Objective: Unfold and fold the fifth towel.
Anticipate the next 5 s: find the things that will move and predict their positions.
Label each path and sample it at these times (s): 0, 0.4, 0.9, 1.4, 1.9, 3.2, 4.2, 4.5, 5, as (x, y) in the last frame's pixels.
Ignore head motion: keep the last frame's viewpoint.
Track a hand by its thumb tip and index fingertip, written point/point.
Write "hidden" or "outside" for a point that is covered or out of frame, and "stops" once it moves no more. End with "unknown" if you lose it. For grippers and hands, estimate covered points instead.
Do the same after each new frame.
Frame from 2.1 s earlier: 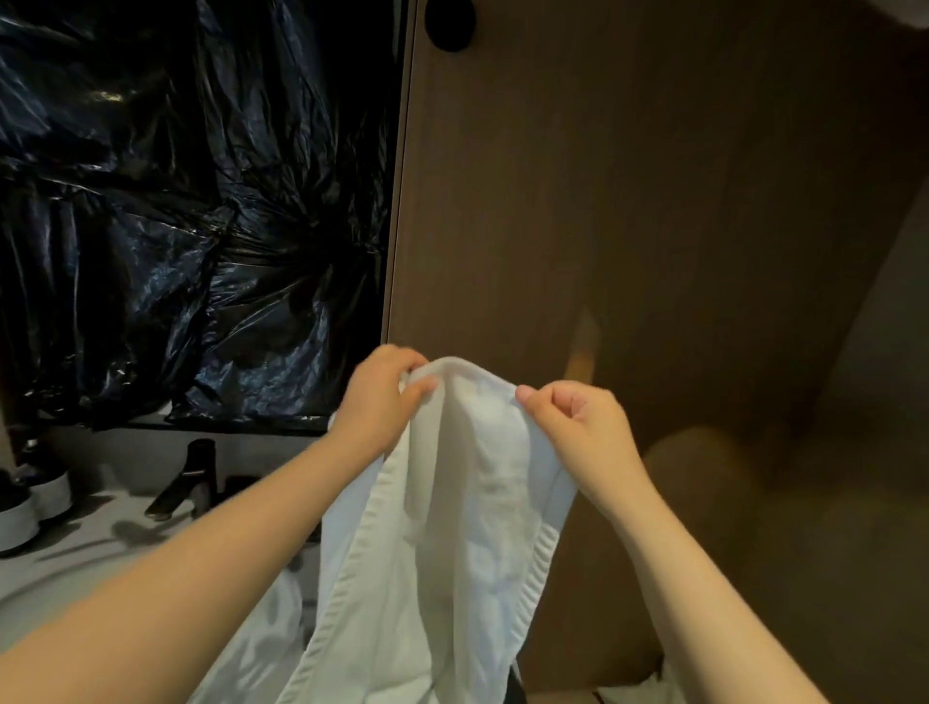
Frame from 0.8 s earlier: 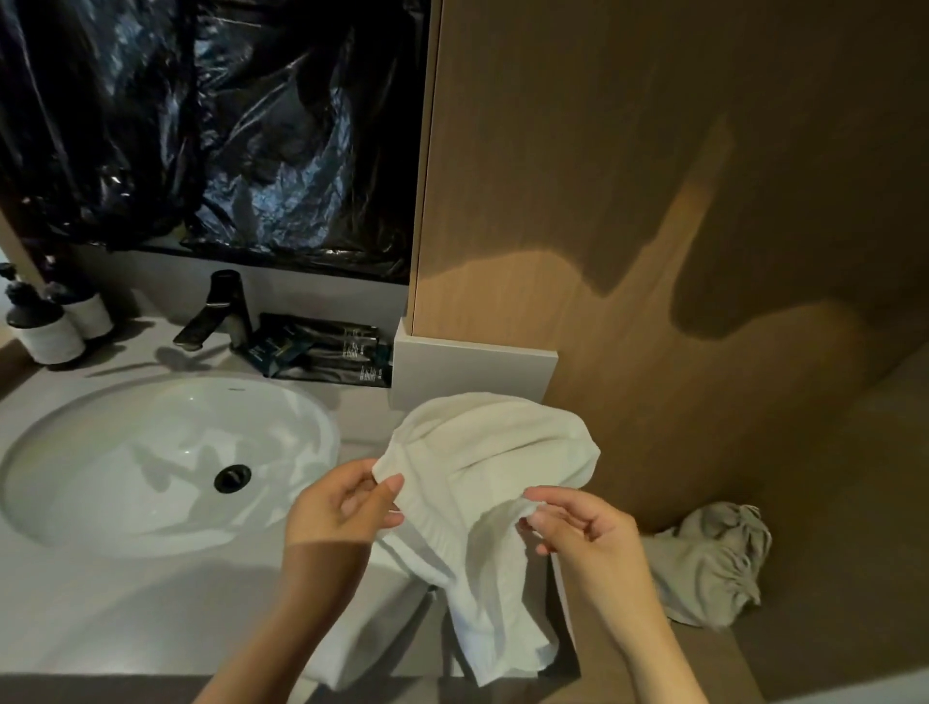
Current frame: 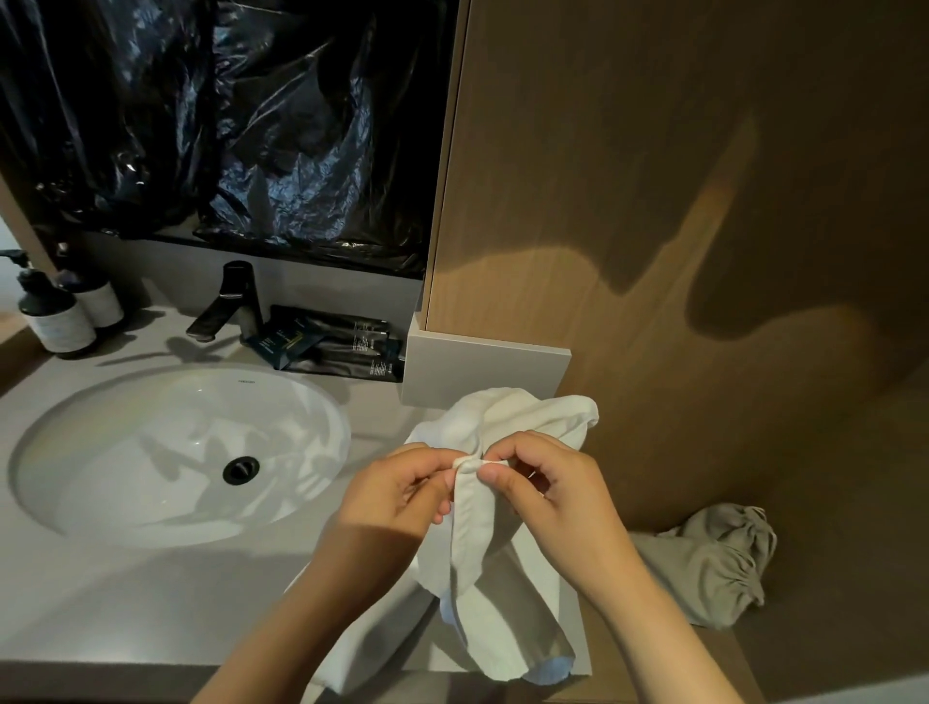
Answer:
white towel: (472, 544) (469, 551) (466, 552) (440, 498) (383, 461) (446, 449) (457, 419) (506, 341) (564, 282)
left hand: (450, 474)/(480, 465) (461, 468)/(486, 479) (441, 442)/(459, 445) (404, 322)/(423, 334) (381, 231)/(394, 253) (352, 185)/(364, 200) (326, 147)/(335, 145) (292, 33)/(316, 57) outside
right hand: (481, 463)/(479, 475) (478, 464)/(476, 474) (473, 439)/(463, 437) (452, 362)/(444, 384) (513, 401)/(507, 411) (655, 380)/(643, 405) (687, 323)/(679, 343) (783, 173)/(767, 173) outside/(915, 47)

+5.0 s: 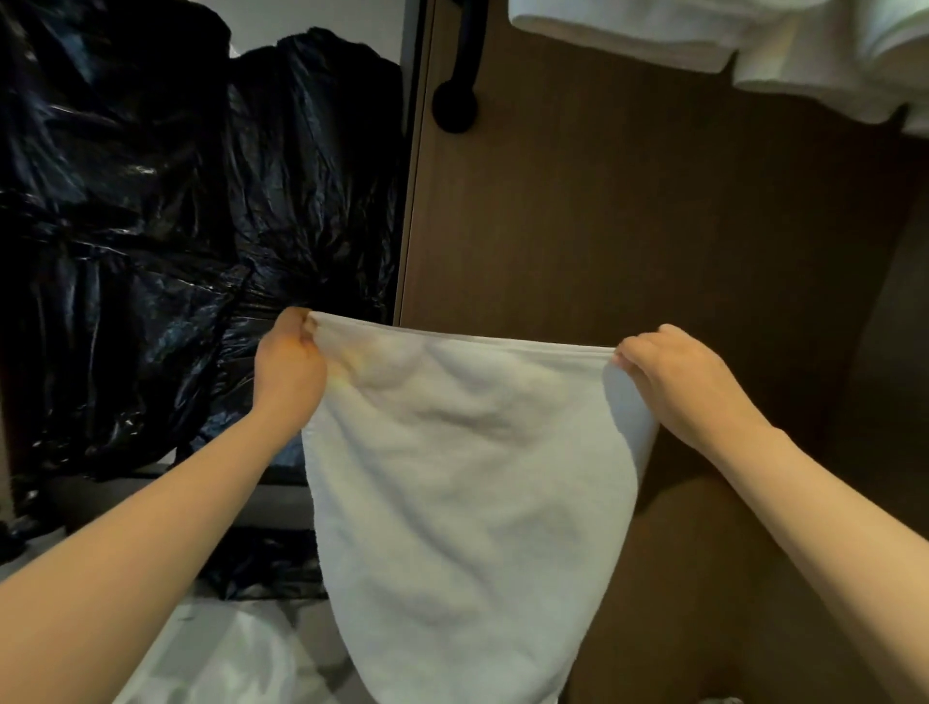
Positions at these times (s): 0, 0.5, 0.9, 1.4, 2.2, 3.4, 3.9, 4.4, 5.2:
white towel: (467, 501) (454, 529) (431, 559) (432, 662) outside (480, 675) (489, 650) outside outside
left hand: (298, 329)/(315, 326) (310, 332)/(324, 329) (398, 375)/(406, 383) (450, 543)/(455, 550) (442, 632)/(437, 610) (399, 604)/(385, 629) (383, 568)/(364, 603) (360, 670)/(333, 686) (354, 631)/(306, 628)
right hand: (625, 368)/(620, 363) (612, 395)/(610, 383) (603, 462)/(606, 463) (491, 565)/(479, 538) (466, 594)/(458, 598) (564, 442)/(554, 452) (610, 434)/(593, 444) (592, 490)/(580, 502) (645, 530)/(635, 545)

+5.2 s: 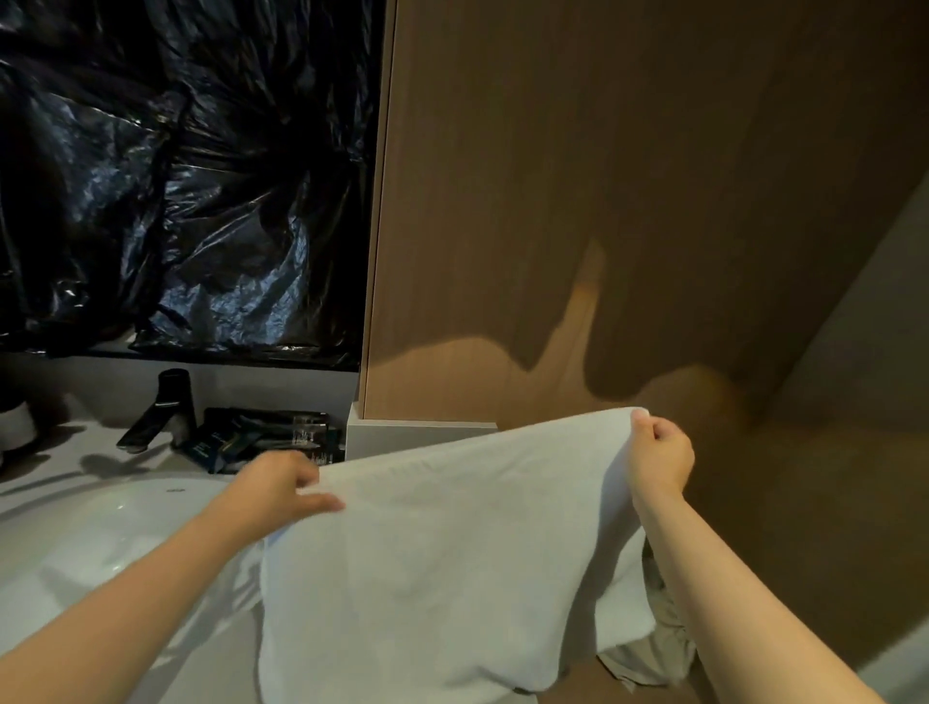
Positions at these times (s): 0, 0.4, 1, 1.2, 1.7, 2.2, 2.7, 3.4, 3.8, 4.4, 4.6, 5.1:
white towel: (457, 566) (446, 611) (460, 517) (466, 480) (468, 514) (469, 537) (459, 560) (437, 583) (441, 596) (448, 600) (457, 603) (511, 546)
left hand: (346, 501)/(296, 498) (298, 558)/(276, 558) (313, 390)/(299, 404) (316, 340)/(309, 359) (317, 366)/(305, 362) (310, 400)/(312, 394) (303, 441)/(308, 434) (407, 452)/(414, 449) (422, 480)/(428, 467) (418, 511)/(420, 515) (447, 500)/(447, 500) (465, 484)/(464, 482)
right hand: (644, 410)/(631, 424) (638, 451)/(629, 461) (689, 424)/(668, 436) (715, 407)/(691, 420) (715, 425)/(693, 436) (695, 450)/(678, 463) (673, 464)/(665, 481) (520, 484)/(518, 470) (442, 478)/(428, 466) (457, 480)/(454, 485) (468, 456)/(469, 475) (579, 358)/(570, 380)

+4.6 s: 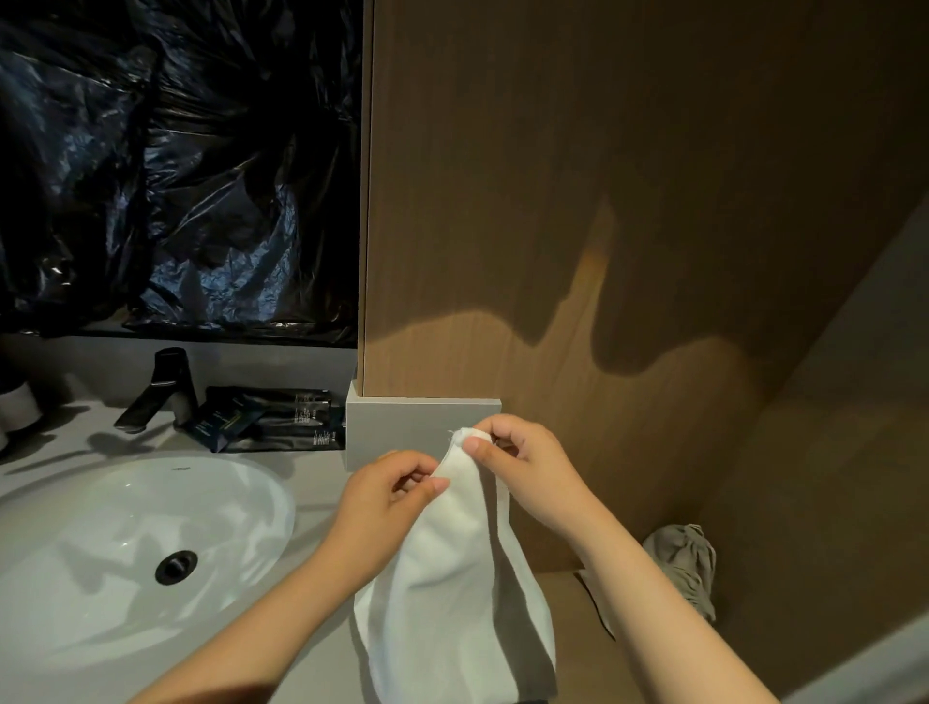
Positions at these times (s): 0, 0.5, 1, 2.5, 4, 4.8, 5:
white towel: (453, 588) (510, 530) (504, 538) (399, 574) (386, 588) (390, 587) (395, 586)
left hand: (444, 481)/(443, 481) (462, 465)/(461, 463) (401, 537)/(390, 535) (385, 575)/(370, 569) (252, 603)/(245, 582) (288, 633)/(253, 639) (283, 648)/(275, 602)
right hand: (464, 436)/(466, 456) (584, 330)/(574, 354) (584, 379)/(573, 393) (518, 545)/(512, 563) (564, 573)/(552, 583) (567, 558)/(557, 567) (572, 559)/(562, 568)

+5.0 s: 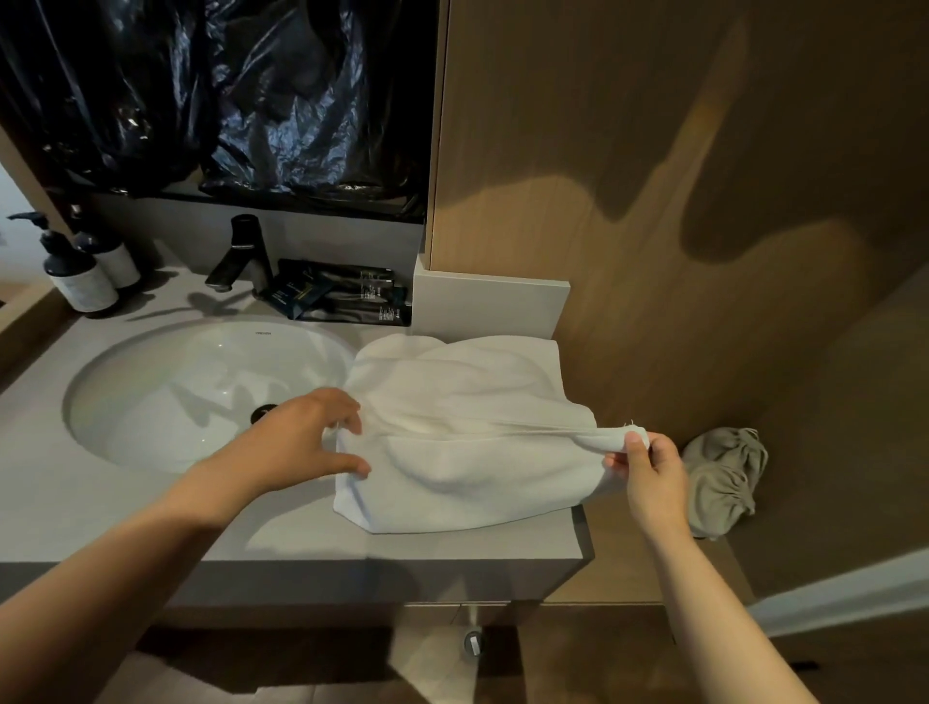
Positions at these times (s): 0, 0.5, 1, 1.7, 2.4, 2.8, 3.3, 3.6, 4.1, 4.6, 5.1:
white towel: (464, 435) (465, 431) (477, 419) (560, 152) (534, 161) (545, 176) (555, 183) (541, 278) (546, 272) (521, 318) (498, 355)
left hand: (370, 470)/(360, 436) (361, 409)/(321, 392) (359, 393)/(333, 388) outside outside outside outside (371, 50)/(363, 71) (397, 49)/(400, 85) (484, 139)/(489, 146) (489, 260)/(494, 246)
right hand: (635, 430)/(623, 438) (648, 408)/(634, 420) (670, 360)/(656, 375) outside outside outside outside (781, 114)/(769, 124) (755, 129)/(751, 122) (616, 169)/(591, 159) (549, 273)/(520, 244)

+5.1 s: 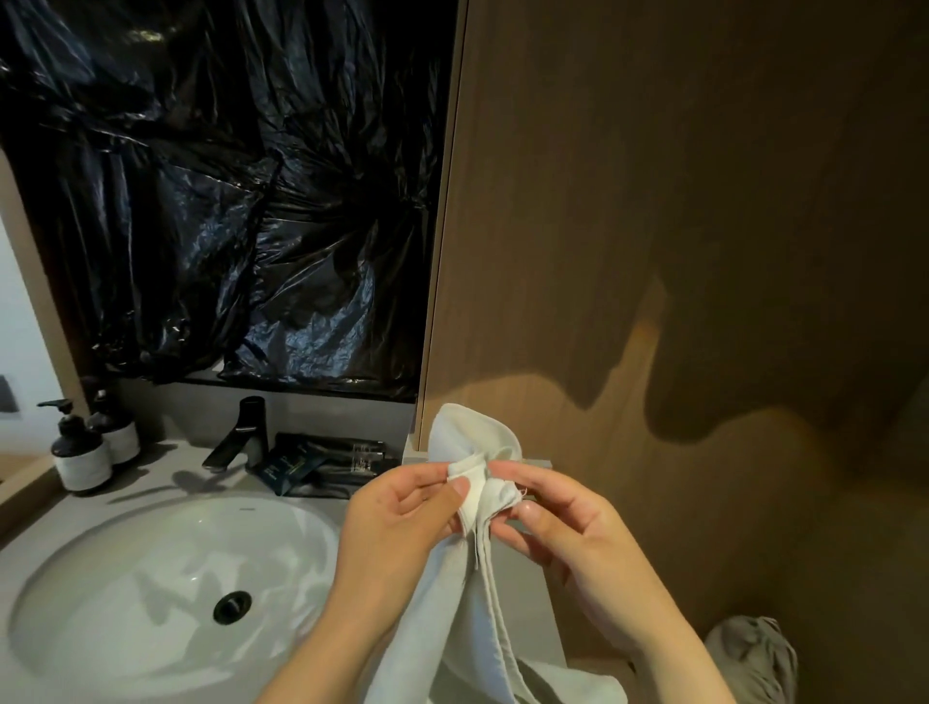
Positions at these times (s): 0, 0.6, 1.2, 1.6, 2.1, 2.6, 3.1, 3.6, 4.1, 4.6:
white towel: (472, 581) (469, 613) (460, 623) (416, 586) (394, 567) (402, 560) (445, 559) (419, 552) (450, 537) (482, 515)
left hand: (464, 484)/(469, 470) (492, 522)/(489, 485) (465, 523)/(468, 483) (422, 418)/(432, 386) (411, 396)/(416, 368) (400, 402)/(404, 372) (407, 416)/(418, 386) (429, 408)/(439, 376) (436, 399)/(442, 363) (456, 373)/(463, 333)
right hand: (515, 501)/(490, 471) (506, 508)/(509, 505) (515, 537)/(509, 529) (484, 530)/(461, 496) (497, 505)/(490, 524) (539, 522)/(523, 524) (561, 477)/(565, 463) (546, 512)/(527, 493) (570, 456)/(600, 484) (608, 438)/(630, 444)

